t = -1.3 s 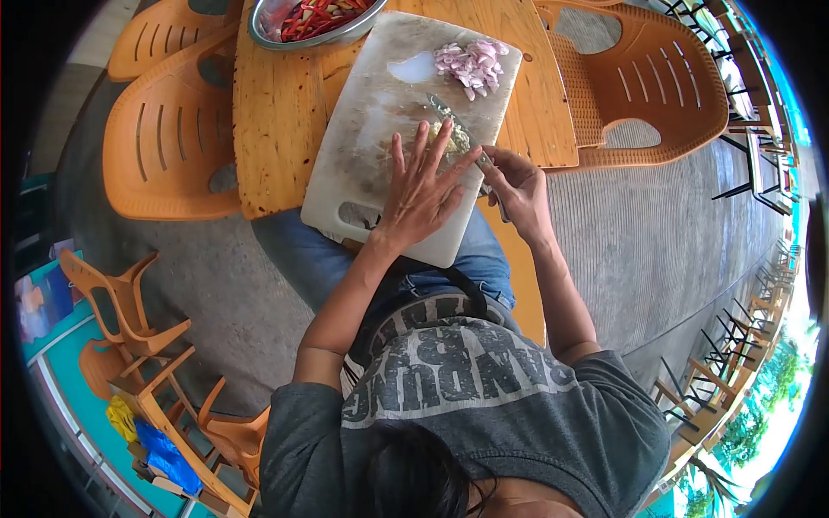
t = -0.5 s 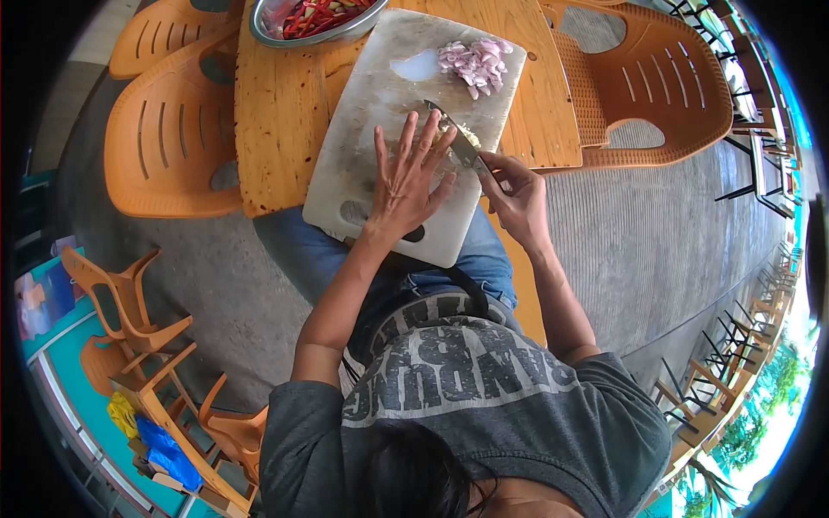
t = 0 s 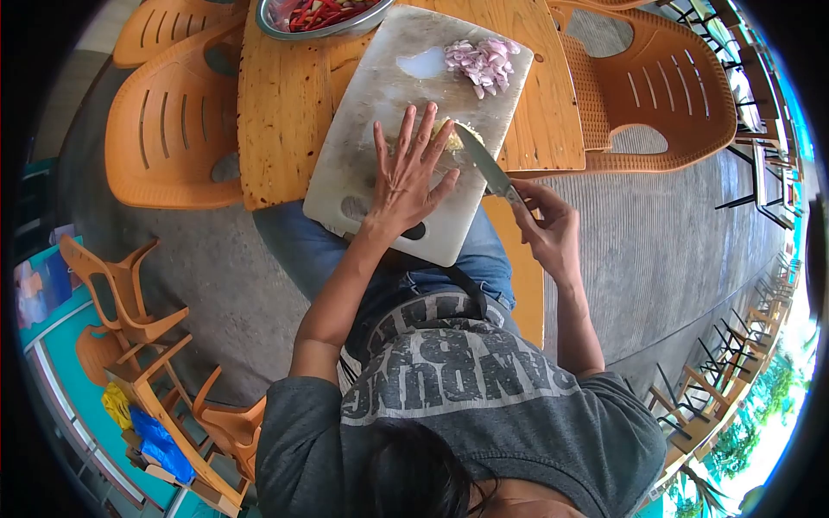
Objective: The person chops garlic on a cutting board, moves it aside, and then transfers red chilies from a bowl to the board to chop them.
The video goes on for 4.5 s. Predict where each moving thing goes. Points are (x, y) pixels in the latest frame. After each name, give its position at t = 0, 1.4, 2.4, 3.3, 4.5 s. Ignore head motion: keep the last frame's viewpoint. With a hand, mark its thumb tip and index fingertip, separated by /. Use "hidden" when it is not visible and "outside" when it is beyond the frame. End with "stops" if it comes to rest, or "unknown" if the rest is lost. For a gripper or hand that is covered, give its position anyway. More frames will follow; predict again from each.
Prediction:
kitchen knife: (499, 180) (476, 151) (492, 153) (543, 171) (495, 134)
left hand: (456, 171)/(449, 120) (435, 162)/(473, 149) (439, 143)/(472, 144) (448, 131)/(452, 123) (449, 146)/(462, 143)
right hand: (514, 205)/(510, 186) (488, 164)/(495, 153) (511, 170)/(512, 162) (555, 173)/(548, 160) (519, 155)/(517, 138)

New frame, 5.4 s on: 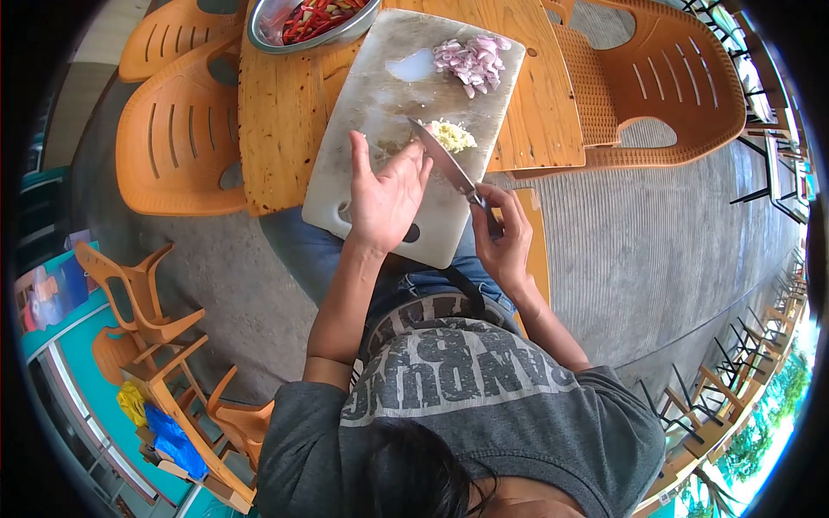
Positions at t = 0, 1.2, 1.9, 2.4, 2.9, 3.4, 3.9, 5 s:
kitchen knife: (460, 180) (485, 170) (465, 167) (476, 149) (484, 180) (542, 178) (614, 151) (589, 66)
white plastic cutting board: (414, 132) (414, 132) (414, 132) (414, 132) (417, 135) (464, 130) (496, 135) (464, 123)
pile of minced garlic: (449, 136) (449, 136) (449, 136) (449, 136) (449, 136) (494, 132) (528, 126) (480, 87)
left hand: (349, 133)/(429, 132) (413, 153)/(416, 132) (412, 131)/(436, 134) (386, 134)/(393, 110) (349, 156)/(321, 131) (390, 210)/(368, 172) (416, 80)/(420, 42) (361, 88)/(338, 56)
right hand: (477, 207)/(480, 189) (498, 197)/(502, 180) (488, 192)/(490, 175) (489, 174)/(494, 159) (491, 209)/(490, 192) (535, 195)/(540, 196) (607, 171)/(612, 175) (585, 85)/(586, 90)

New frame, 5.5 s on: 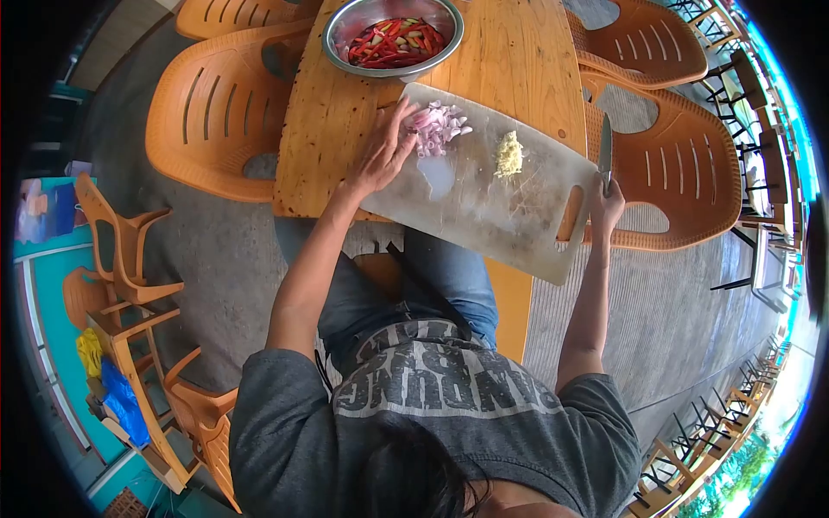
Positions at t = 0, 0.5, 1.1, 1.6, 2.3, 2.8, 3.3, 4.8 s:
left hand: (413, 135)/(404, 96) (358, 85)/(354, 89) (403, 70)/(414, 46) (398, 56)/(410, 39) (408, 61)/(395, 51) (404, 44)/(401, 41) (396, 53)/(407, 39) (391, 35)/(396, 21)

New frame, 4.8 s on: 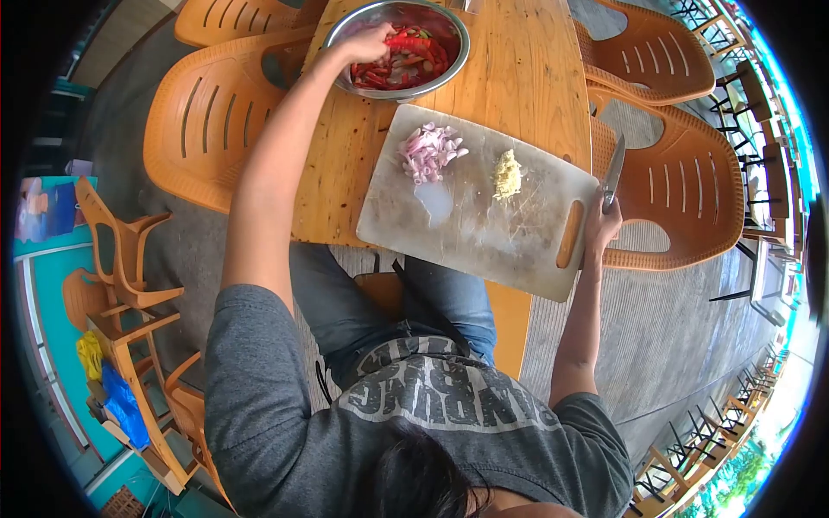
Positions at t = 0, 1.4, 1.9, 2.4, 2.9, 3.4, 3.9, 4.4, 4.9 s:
kitchen knife: (613, 176) (614, 174) (659, 209) (653, 239) (646, 266) (638, 289) (598, 260) (602, 263) (598, 271)
bunch of long red chilies: (404, 43) (378, 28) (348, 40) (390, 35) (368, 32) (353, 32) (447, 187) (437, 214) (425, 212)
left hand: (388, 51)/(393, 36) (386, 10)/(392, 12) (368, 22)/(357, 28) (384, 47)/(378, 32) (380, 20)/(378, 23) (376, 19)/(370, 28) (444, 188)/(460, 178) (431, 225)/(437, 194) (394, 66)/(392, 63)
right hand: (600, 187)/(596, 196) (600, 186)/(595, 198) (640, 196)/(623, 203) (730, 453)/(711, 473) (730, 428)/(708, 436) (616, 273)/(611, 281) (581, 264)/(577, 260) (577, 268)/(577, 263) (579, 267)/(574, 268)

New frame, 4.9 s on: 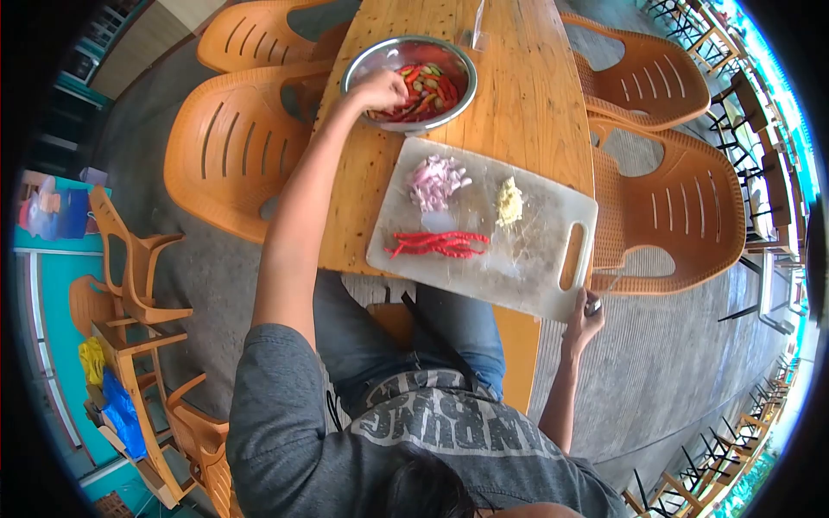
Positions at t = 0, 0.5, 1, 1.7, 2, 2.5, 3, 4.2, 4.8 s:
kitchen knife: (602, 294) (605, 285) (605, 283) (588, 291) (569, 326) (566, 334) (592, 350) (513, 284) (510, 279)
single red chili: hidden (404, 77) (393, 55) (472, 202) (499, 266) hidden hidden (502, 257) (502, 258)
left hand: (404, 101)/(403, 98) (397, 92)/(397, 84) (395, 48)/(395, 48) (502, 268)/(514, 258) (489, 269)/(496, 263) (505, 269)/(513, 257) (495, 267)/(505, 253) (490, 276)/(500, 260) (491, 273)/(501, 261)
right hand: (583, 291)/(579, 292) (582, 285)/(580, 292) (587, 283)/(581, 291) (570, 309)/(585, 293) (559, 334)/(568, 318) (548, 346)/(554, 339) (592, 344)/(606, 332) (512, 325)/(518, 292) (507, 316)/(513, 285)

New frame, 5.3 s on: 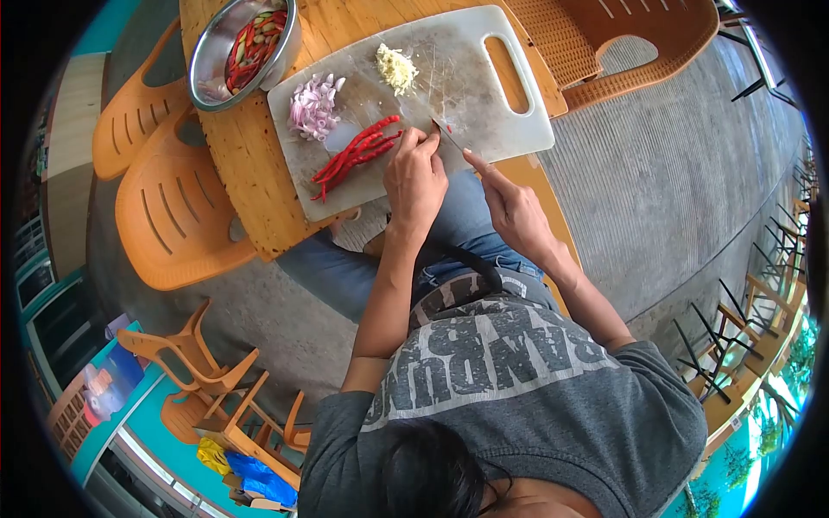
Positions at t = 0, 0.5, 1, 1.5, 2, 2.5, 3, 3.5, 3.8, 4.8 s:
kitchen knife: (461, 149) (463, 154) (461, 151) (464, 157) (450, 145) (465, 157) (445, 140) (465, 159) stops
right hand: (488, 187)/(471, 152) (489, 191)/(473, 158) (487, 189)/(472, 154) (492, 194)/(477, 161) (471, 181)/(456, 148) (487, 190)/(473, 159) (471, 175)/(454, 142) (486, 190)/(472, 160) stops

